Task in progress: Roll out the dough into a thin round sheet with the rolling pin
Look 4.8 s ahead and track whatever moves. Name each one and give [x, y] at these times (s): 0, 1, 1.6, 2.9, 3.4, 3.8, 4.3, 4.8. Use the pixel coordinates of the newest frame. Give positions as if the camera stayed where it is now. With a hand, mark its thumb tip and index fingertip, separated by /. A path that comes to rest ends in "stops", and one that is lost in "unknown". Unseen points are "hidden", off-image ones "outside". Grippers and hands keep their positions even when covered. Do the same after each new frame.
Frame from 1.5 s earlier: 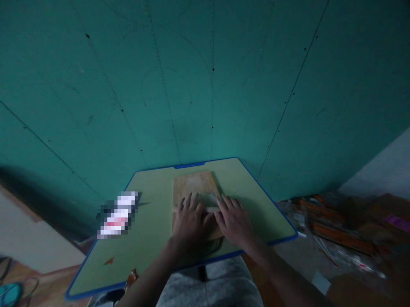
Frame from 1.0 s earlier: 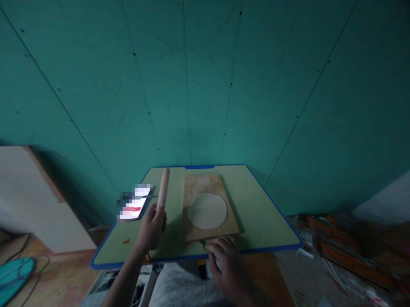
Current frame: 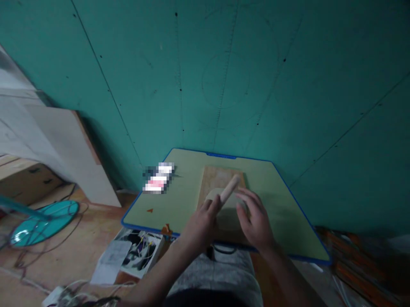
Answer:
wooden rolling pin: [222, 200] [203, 207] [204, 207] [207, 219] [216, 196] [214, 190] [216, 194] [216, 214]
left hand: [210, 218]/[222, 196] [195, 224]/[197, 209] [195, 236]/[200, 215] [192, 229]/[201, 214] [209, 190]/[208, 186] [209, 184]/[207, 183] [215, 185]/[211, 178] [214, 195]/[215, 192]
right hand: [239, 203]/[232, 194] [195, 185]/[190, 181] [195, 188]/[191, 179] [206, 207]/[204, 196] [214, 193]/[217, 184] [213, 187]/[213, 178] [218, 190]/[217, 180] [221, 212]/[220, 196]

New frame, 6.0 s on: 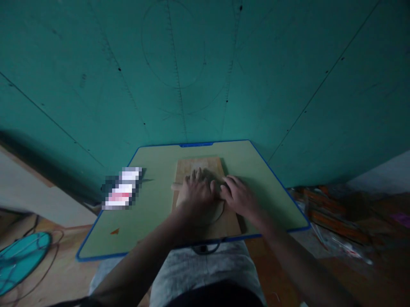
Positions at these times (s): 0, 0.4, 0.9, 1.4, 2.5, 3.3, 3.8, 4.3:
wooden rolling pin: [204, 189] [207, 182] [204, 190] [206, 183] [189, 210] [185, 213] [211, 204] [198, 202]
left hand: [213, 188]/[211, 186] [215, 162]/[209, 159] [205, 180]/[203, 171] [208, 170]/[203, 165] [188, 266]/[199, 241] [144, 221]/[144, 204] [152, 221]/[149, 203] [150, 226]/[148, 204]
right hand: [223, 186]/[221, 180] [225, 164]/[225, 165] [223, 184]/[222, 179] [222, 172]/[221, 167] [170, 201]/[163, 190] [154, 208]/[144, 191] [203, 193]/[191, 181] [182, 194]/[172, 184]

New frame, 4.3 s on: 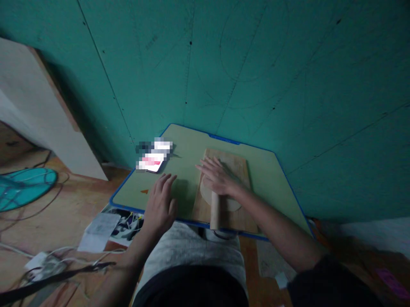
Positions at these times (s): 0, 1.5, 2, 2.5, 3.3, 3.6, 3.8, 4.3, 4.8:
wooden rolling pin: [215, 193] [210, 180] [209, 183] [212, 178] [214, 199] [225, 189] [228, 182] [225, 192] [229, 192]
left hand: [173, 198]/[177, 178] [202, 167]/[202, 166] [206, 179]/[203, 169] [211, 165]/[208, 157] [213, 210]/[211, 189] [230, 175]/[227, 170] [238, 170]/[238, 168] [223, 186]/[230, 175] [234, 184]/[235, 175]
right hand: [203, 180]/[195, 168] [228, 163]/[225, 165] [223, 176]/[224, 166] [225, 162]/[223, 160] [222, 220]/[222, 197] [246, 212]/[245, 193] [253, 206]/[252, 191] [245, 232]/[237, 215] [258, 221]/[256, 203]

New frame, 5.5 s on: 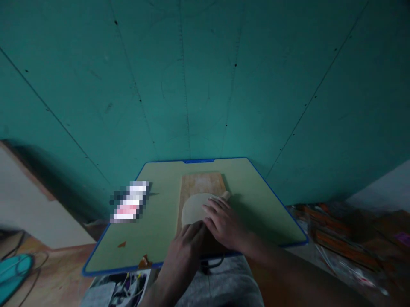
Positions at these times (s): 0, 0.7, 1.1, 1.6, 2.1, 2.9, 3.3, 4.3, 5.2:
wooden rolling pin: [206, 218] [191, 205] [215, 232] [197, 222] [198, 226] [195, 207] [199, 211] [235, 228] [233, 224]
left hand: [197, 236]/[209, 223] [160, 225]/[164, 217] [161, 226]/[164, 218] [162, 225]/[165, 222] [160, 225]/[162, 221] [177, 209]/[183, 205] [198, 214]/[190, 208] [240, 280]/[253, 256] [259, 295]/[261, 296]
right hand: [205, 217]/[201, 208] [180, 186]/[178, 184] [224, 238]/[213, 220] [188, 202]/[183, 196] [194, 209]/[189, 198] [206, 189]/[201, 187] [206, 194]/[205, 185] [236, 204]/[230, 192] [229, 203]/[220, 193]

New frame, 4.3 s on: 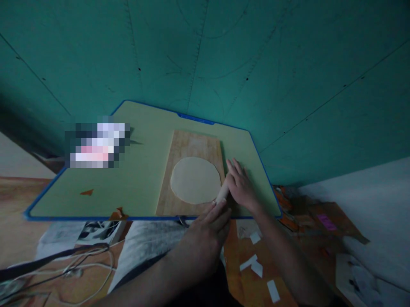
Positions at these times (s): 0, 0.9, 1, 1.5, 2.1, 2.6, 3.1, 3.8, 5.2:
wooden rolling pin: [222, 194] [220, 191] [217, 189] [197, 191] [176, 197] [187, 191] [186, 191] [171, 187] [143, 176]
left hand: [219, 238]/[234, 220] [231, 248]/[232, 248] [229, 250]/[231, 245] [216, 247]/[219, 241] [179, 249]/[185, 227] [195, 247]/[202, 238] [194, 243]/[203, 235] [168, 232]/[187, 221] [142, 206]/[156, 204]
right hand: [227, 173]/[223, 160] [221, 170]/[213, 159] [214, 170]/[206, 157] [181, 168]/[174, 160] [147, 170]/[133, 163] [174, 175]/[160, 163] [176, 173]/[163, 166] [169, 160]/[155, 149] [206, 159]/[203, 161]

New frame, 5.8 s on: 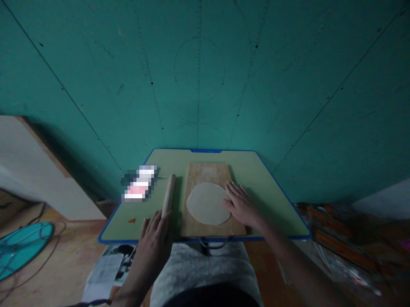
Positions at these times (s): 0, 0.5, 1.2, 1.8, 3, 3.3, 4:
wooden rolling pin: [167, 203] [169, 202] [193, 199] [205, 206] [223, 209] [209, 204] [212, 197]
left hand: [166, 230]/[172, 214] [162, 228]/[171, 217] [190, 226]/[197, 214] [213, 243]/[226, 234] [204, 201]/[208, 204] [211, 189]/[215, 185] [222, 178]/[219, 177]
right hand: [222, 201]/[220, 186] [255, 181]/[251, 181] [231, 191]/[223, 187] [181, 194]/[185, 189] [216, 217]/[211, 198] [207, 241]/[191, 231] [234, 187]/[234, 182]

